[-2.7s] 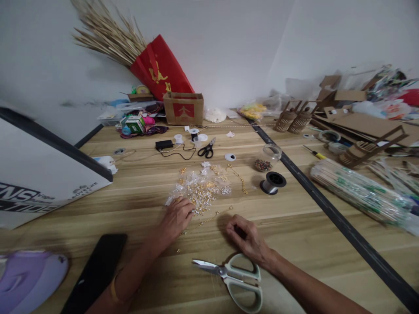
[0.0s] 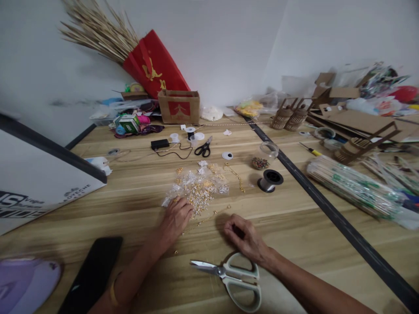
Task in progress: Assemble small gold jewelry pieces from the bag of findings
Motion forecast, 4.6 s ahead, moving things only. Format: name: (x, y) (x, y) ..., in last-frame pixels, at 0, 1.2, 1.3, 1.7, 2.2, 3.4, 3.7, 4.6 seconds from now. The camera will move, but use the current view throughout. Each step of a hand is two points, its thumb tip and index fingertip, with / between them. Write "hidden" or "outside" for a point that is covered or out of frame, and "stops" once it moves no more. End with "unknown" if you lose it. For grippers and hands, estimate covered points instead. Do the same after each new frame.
left hand: (192, 210)/(193, 213) (195, 210)/(196, 215) (195, 210)/(196, 215) (194, 207)/(196, 209) (191, 206)/(193, 208) (183, 206)/(185, 212) (184, 208)/(186, 213) (187, 202)/(186, 205)

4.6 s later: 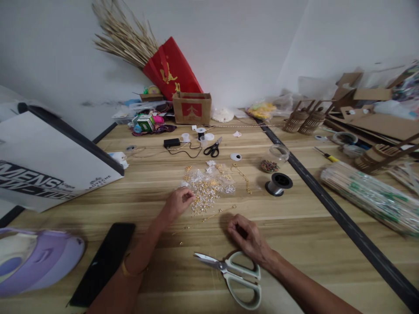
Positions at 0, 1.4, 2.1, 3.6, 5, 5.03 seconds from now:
left hand: (194, 197)/(193, 200) (225, 213)/(227, 213) (226, 210)/(231, 207) (221, 224)/(224, 228) (180, 233)/(180, 229) (180, 234)/(179, 231)
right hand: (230, 229)/(232, 234) (237, 220)/(233, 224) (234, 221)/(234, 218) (235, 220)/(236, 225) stops

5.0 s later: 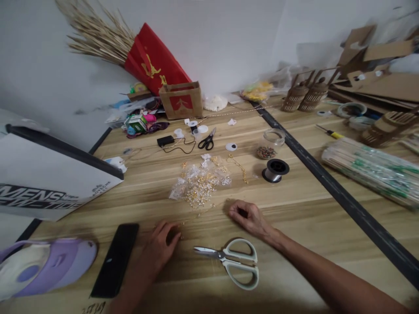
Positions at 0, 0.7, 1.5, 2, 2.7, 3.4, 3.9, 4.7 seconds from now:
left hand: (177, 231)/(177, 228) (166, 232)/(168, 235) (215, 214)/(222, 205) (227, 214)/(229, 212) (230, 215)/(228, 216) (231, 218)/(230, 221) (230, 217)/(228, 222) (229, 216)/(228, 218)

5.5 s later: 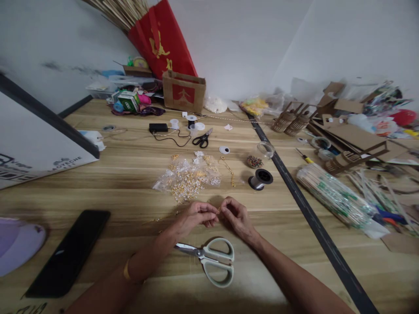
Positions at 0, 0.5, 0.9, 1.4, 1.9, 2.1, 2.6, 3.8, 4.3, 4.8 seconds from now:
left hand: (218, 216)/(218, 215) (219, 214)/(216, 219) (216, 208)/(213, 215) (215, 205)/(212, 207) (215, 204)/(214, 204) (215, 205)/(214, 206) (215, 207)/(215, 207) (221, 220)/(220, 222) (218, 214)/(215, 213) (217, 215)/(216, 199)
right hand: (222, 208)/(223, 212) (224, 206)/(225, 209) (226, 204)/(227, 208) (225, 205)/(226, 209) (220, 211)/(221, 214) (219, 212)/(221, 214) (220, 211)/(218, 213) (223, 208)/(219, 208) (220, 212)/(216, 214) (218, 213)/(215, 214)

